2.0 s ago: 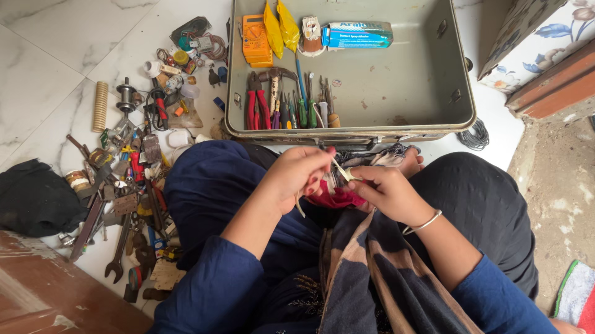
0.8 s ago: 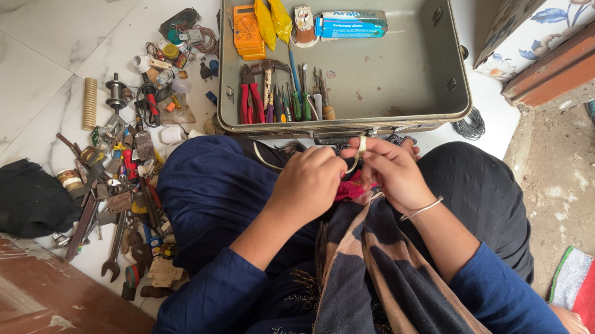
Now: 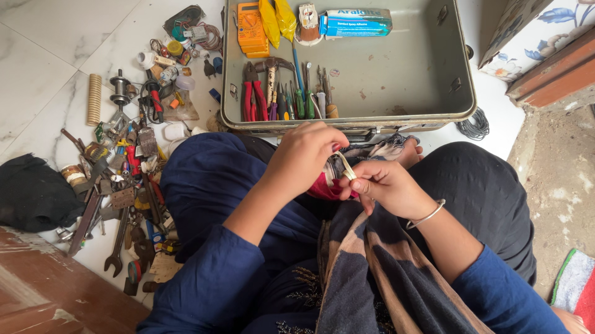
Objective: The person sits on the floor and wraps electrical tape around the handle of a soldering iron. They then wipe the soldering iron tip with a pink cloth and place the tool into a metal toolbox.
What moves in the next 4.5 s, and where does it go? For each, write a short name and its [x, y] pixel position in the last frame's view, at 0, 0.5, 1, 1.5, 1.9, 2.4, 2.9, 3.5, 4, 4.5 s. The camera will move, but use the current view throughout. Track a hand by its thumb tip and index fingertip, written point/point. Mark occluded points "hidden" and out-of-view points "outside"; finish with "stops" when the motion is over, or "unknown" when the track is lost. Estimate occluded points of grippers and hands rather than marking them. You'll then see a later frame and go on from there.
cream-white wire: [345, 167] [365, 159] [370, 147] [355, 156] [349, 161] [349, 173] [354, 167] [356, 162] [352, 167] [342, 182]
left hand: [335, 145]/[343, 142] [350, 165]/[350, 151] [365, 172]/[371, 179] [342, 154]/[355, 168] [345, 156]/[347, 153] [347, 159]/[351, 160] [344, 156]/[354, 164] [342, 162]/[351, 161] [354, 175]/[358, 162] [343, 172]/[346, 167]
right hand: [354, 182]/[343, 183] [376, 164]/[360, 169] [370, 157]/[361, 145] [360, 168]/[359, 157] [355, 173]/[347, 170] [353, 182]/[343, 175] [357, 177]/[345, 169] [359, 171]/[346, 172] [360, 176]/[350, 181] [348, 188]/[338, 190]

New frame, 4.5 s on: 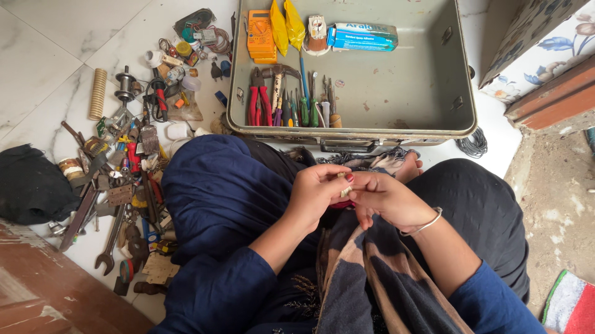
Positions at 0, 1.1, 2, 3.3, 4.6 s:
cream-white wire: [345, 188] [344, 183] [347, 185] [358, 183] [360, 185]
right hand: [351, 194]/[341, 197] [360, 176]/[353, 174] [355, 184]/[348, 184] [382, 161]/[380, 159] [364, 190]/[368, 161]

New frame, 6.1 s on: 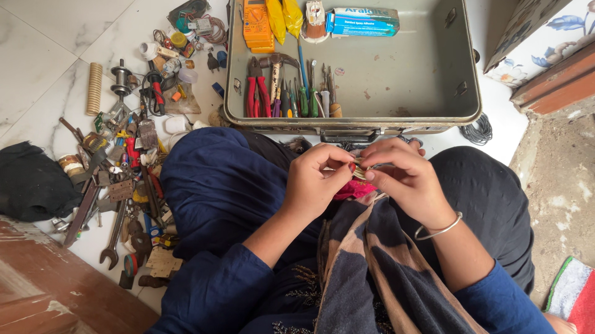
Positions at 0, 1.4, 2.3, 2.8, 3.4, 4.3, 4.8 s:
cream-white wire: [359, 172] [368, 172] [372, 181] [374, 185] [382, 193] [377, 184] [373, 175]
left hand: [349, 166]/[350, 160] [357, 170]/[360, 165] [363, 178]/[366, 172] [365, 181]/[367, 177] [370, 189]/[373, 187] [368, 183]/[367, 181] [364, 174]/[365, 170]
right hand: [368, 178]/[364, 165] [370, 178]/[380, 151] [374, 179]/[361, 170] [387, 176]/[371, 169] [378, 169]/[371, 170] [384, 155]/[382, 159] [378, 160]/[384, 161]

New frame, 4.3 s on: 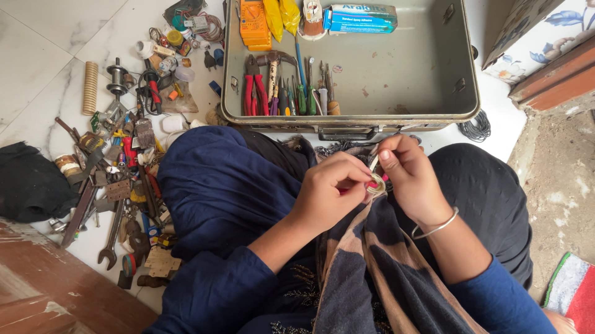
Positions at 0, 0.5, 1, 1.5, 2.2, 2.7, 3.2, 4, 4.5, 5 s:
cream-white wire: [376, 182] [371, 173] [367, 177] [370, 188] [369, 188] [373, 188] [373, 189] [372, 189] [368, 191] [364, 185]
left hand: [366, 181]/[365, 179] [362, 172]/[363, 168] [355, 174]/[357, 169] [358, 182]/[361, 179] stops
right hand: [382, 152]/[380, 156] [376, 158]/[382, 159] [379, 162]/[373, 162] [375, 175]/[370, 171] [377, 172]/[379, 171] [382, 177]/[377, 175] [385, 181]/[379, 176] [384, 179]/[398, 154] [380, 187]/[391, 158] [367, 191]/[367, 170]

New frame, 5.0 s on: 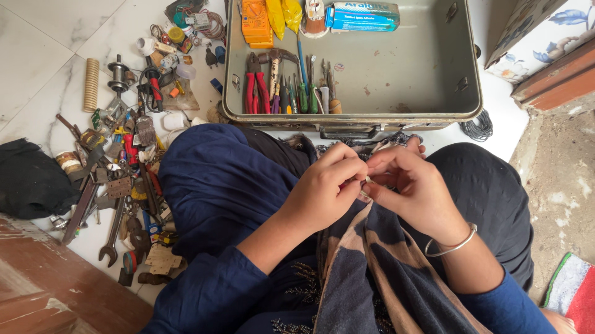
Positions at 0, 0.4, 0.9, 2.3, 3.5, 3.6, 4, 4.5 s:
cream-white wire: [366, 183] [364, 185] [359, 189] hidden [343, 77] [344, 67] [355, 34] [403, 30]
left hand: [359, 179]/[362, 175] [357, 187]/[352, 181] [355, 189]/[352, 184] [360, 181]/[362, 177] [273, 45]/[275, 48] [272, 39]/[277, 42] [270, 27]/[276, 30] [260, 27]/[265, 31]
right hand: [369, 189]/[370, 168] [364, 195]/[366, 183] [359, 193]/[360, 182] [362, 180]/[364, 174] [351, 76]/[350, 74] [352, 66]/[351, 66] [360, 36]/[361, 34] [408, 34]/[410, 31]

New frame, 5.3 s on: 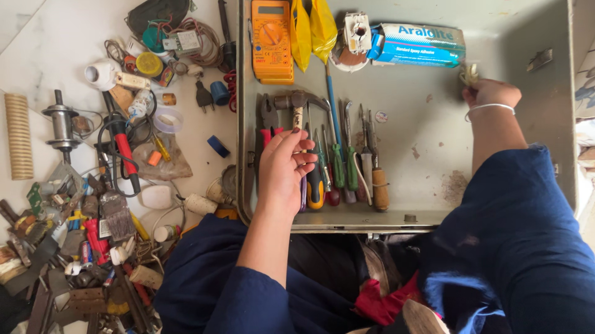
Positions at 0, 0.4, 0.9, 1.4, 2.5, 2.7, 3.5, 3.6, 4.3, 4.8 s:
cream-white wire: [470, 74] [469, 71] [477, 55] [476, 44] hidden hidden [464, 58] stops
red-handled soldering iron with black cord: [122, 144] [122, 144] [122, 144] [122, 144] [122, 144] [122, 144] [132, 168] [131, 180] [195, 165] [382, 256]
left hand: [295, 133]/[303, 135] [295, 129]/[301, 132] [298, 132]/[305, 137] [300, 130]/[306, 133] [194, 115]/[236, 107] [123, 138]/[136, 127] [116, 202]/[124, 216] [113, 215]/[115, 232] [214, 261]/[190, 265] outside
right hand: [477, 80]/[481, 79] [476, 78]/[479, 75] [478, 67]/[488, 62] [465, 64]/[469, 55] [198, 145]/[188, 122] [189, 181]/[170, 151] [416, 259]/[414, 251] [427, 257]/[425, 249] [497, 297]/[486, 293] [450, 271]/[419, 279]

